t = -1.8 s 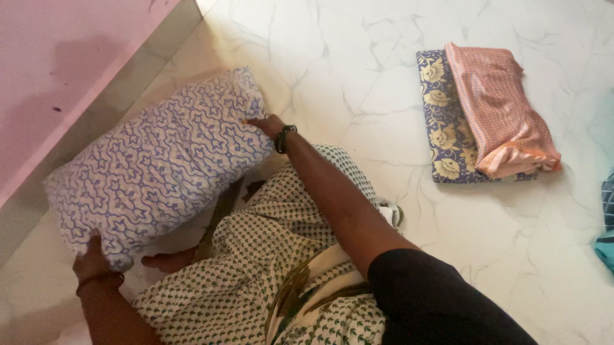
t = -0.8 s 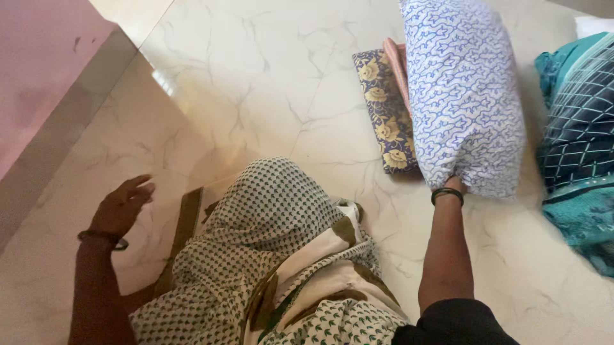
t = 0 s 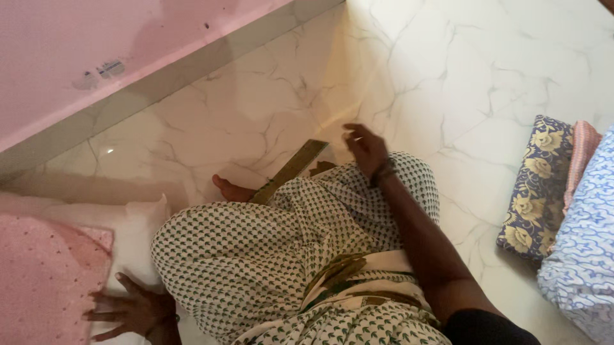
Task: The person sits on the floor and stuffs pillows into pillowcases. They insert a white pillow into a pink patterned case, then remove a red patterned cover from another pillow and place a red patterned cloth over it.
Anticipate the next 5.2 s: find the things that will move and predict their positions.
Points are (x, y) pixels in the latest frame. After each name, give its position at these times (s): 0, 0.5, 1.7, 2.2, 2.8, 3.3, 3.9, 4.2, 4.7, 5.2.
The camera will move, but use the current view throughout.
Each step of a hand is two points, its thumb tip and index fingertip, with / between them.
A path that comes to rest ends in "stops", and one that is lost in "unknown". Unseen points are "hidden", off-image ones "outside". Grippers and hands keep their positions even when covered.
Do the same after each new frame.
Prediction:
white pillow: (129, 244) (68, 183) (338, 115) (361, 133) (356, 85) (356, 73) stops
pink dotted pillowcase: (46, 278) (2, 257) (283, 90) (306, 78) (267, 99) (254, 144) (258, 140) (273, 131) stops
left hand: (169, 277)/(116, 279) (60, 198)/(30, 201) (286, 180)/(284, 159) (281, 158)/(269, 131) (186, 133)/(192, 135) (212, 127)/(214, 123) (155, 123)/(145, 113) (225, 149)/(223, 145) (266, 169)/(261, 161) (275, 173)/(270, 167)
right hand: (348, 138)/(347, 129) (238, 192)/(236, 166) (289, 196)/(291, 191) (343, 161)/(354, 158) (301, 164)/(312, 157) (290, 193)/(291, 155) (325, 117)/(322, 109) (326, 135)/(335, 127) (337, 153)/(347, 145) (337, 152)/(344, 144)

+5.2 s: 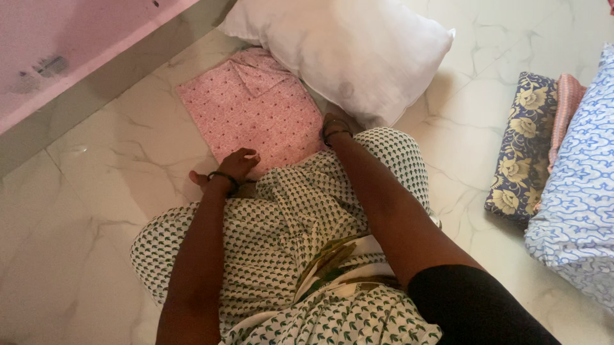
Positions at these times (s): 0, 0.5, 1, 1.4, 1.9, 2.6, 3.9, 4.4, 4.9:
white pillow: (341, 46) (341, 46) (341, 46) (341, 46) (341, 46) (341, 46) (341, 46) (352, 48) (353, 63)
pink dotted pillowcase: (254, 112) (226, 112) (224, 113) (239, 114) (238, 118) (146, 113) (152, 151) (146, 157) (146, 157)
left hand: (258, 158)/(253, 152) (257, 149)/(258, 152) (257, 146)/(259, 146) (225, 143)/(229, 152) (250, 154)/(237, 158) outside/(3, 208) (246, 171)/(241, 162) (241, 162)/(238, 157) (233, 159)/(223, 151)
right hand: (322, 133)/(328, 124) (261, 167)/(264, 155) (271, 150)/(274, 147) (295, 124)/(305, 119) (302, 117)/(305, 103) (327, 16)/outside (317, 99)/(306, 65) (371, 91)/(372, 89) (307, 132)/(295, 82)

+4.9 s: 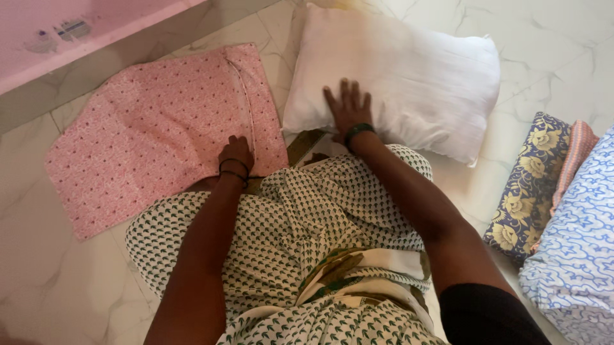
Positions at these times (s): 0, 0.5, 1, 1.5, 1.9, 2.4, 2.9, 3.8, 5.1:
white pillow: (393, 81) (391, 84) (361, 95) (358, 97) (346, 101) (325, 88) (321, 87) (316, 87) (332, 79)
pink dotted pillowcase: (165, 134) (165, 134) (158, 135) (157, 134) (156, 134) (152, 139) (150, 144) (150, 141) (191, 131)
left hand: (250, 153)/(242, 144) (251, 146)/(234, 141) (248, 142)/(223, 128) (218, 119)/(216, 124) (212, 117)/(212, 119) (212, 111)/(208, 116) (222, 131)/(217, 134) (209, 118)/(212, 126) (269, 130)/(257, 117)
right hand: (331, 140)/(329, 89) (343, 105)/(333, 94) (349, 125)/(337, 120) (360, 136)/(347, 125) (329, 134)/(314, 130) (279, 102)/(271, 90) (267, 151)/(262, 119) (256, 122)/(232, 103) (329, 94)/(299, 79)

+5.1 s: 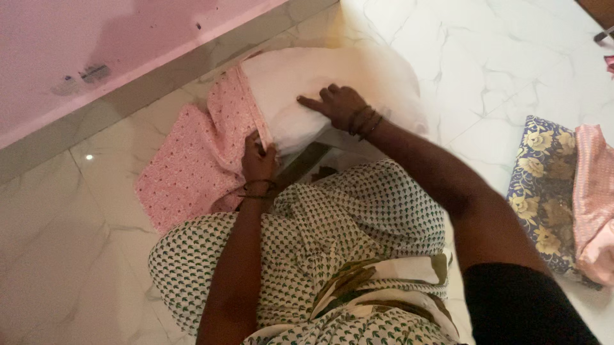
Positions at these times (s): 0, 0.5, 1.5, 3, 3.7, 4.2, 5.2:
white pillow: (326, 91) (374, 170) (366, 183) (378, 164) (373, 151) (387, 149) (382, 149)
pink dotted pillowcase: (200, 153) (210, 163) (210, 154) (257, 120) (268, 114) (280, 85) (262, 115)
left hand: (272, 145)/(260, 134) (286, 170)/(276, 176) (235, 102)/(215, 69) (263, 159)/(236, 160) (259, 167)/(251, 155) (252, 145)/(255, 143) (269, 156)/(257, 156)
right hand: (326, 107)/(296, 95) (283, 124)/(289, 104) (284, 201)/(271, 158) (301, 117)/(317, 93) (290, 173)/(290, 164) (317, 141)/(312, 119) (311, 148)/(317, 126)

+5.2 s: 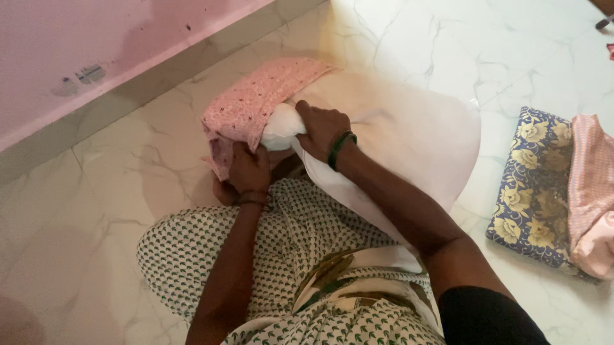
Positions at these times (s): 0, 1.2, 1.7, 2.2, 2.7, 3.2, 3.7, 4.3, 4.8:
white pillow: (369, 134) (358, 149) (369, 135) (355, 153) (412, 147) (392, 208) (441, 183) (416, 148) (413, 131)
pink dotted pillowcase: (251, 103) (263, 199) (260, 181) (253, 190) (256, 122) (213, 128) (284, 156) (300, 113) (296, 112)
left hand: (260, 145)/(248, 145) (392, 249)/(376, 254) (326, 197)/(325, 198) (330, 200)/(323, 170) (305, 183)/(285, 142) (309, 141)/(294, 120) (413, 187)/(395, 190) (331, 188)/(309, 159) (313, 178)/(305, 184)
right hand: (300, 135)/(305, 112) (302, 190)/(290, 167) (330, 219)/(307, 186) (297, 101)/(311, 89) (325, 127)/(347, 108) (302, 239)/(293, 209) (316, 211)/(308, 187) (325, 182)/(336, 138) (350, 172)/(337, 148)

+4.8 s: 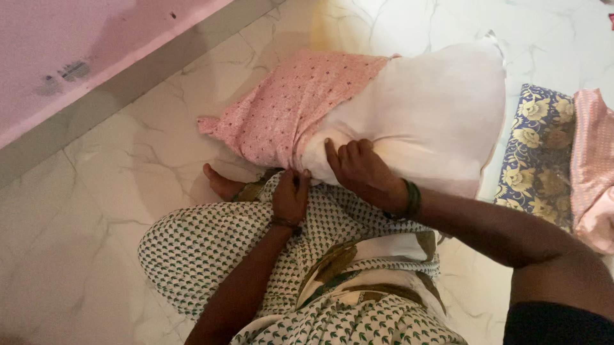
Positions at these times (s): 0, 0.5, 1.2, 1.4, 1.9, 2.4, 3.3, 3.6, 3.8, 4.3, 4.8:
white pillow: (408, 120) (367, 197) (392, 147) (396, 152) (395, 175) (305, 123) (350, 192) (341, 210) (336, 221) (352, 167) (351, 149)
pink dotted pillowcase: (288, 105) (255, 93) (264, 165) (275, 160) (279, 159) (261, 51) (221, 136) (278, 129) (286, 97) (337, 80) (311, 90)
left hand: (308, 172)/(301, 178) (270, 154)/(265, 158) (388, 243)/(368, 244) (367, 232)/(352, 234) (362, 229)/(349, 235) (321, 235)/(321, 205) (319, 201)/(319, 183) (398, 289)/(401, 277) (334, 188)/(335, 174) (298, 155)/(283, 135) (280, 152)/(281, 148)
right hand: (345, 164)/(331, 141) (328, 137)/(293, 111) (308, 187)/(296, 150) (307, 185)/(298, 142) (379, 122)/(394, 109) (295, 181)/(278, 156) (320, 252)/(304, 236) (322, 204)/(317, 191) (334, 197)/(334, 184) (397, 128)/(406, 111) (331, 229)/(333, 177)

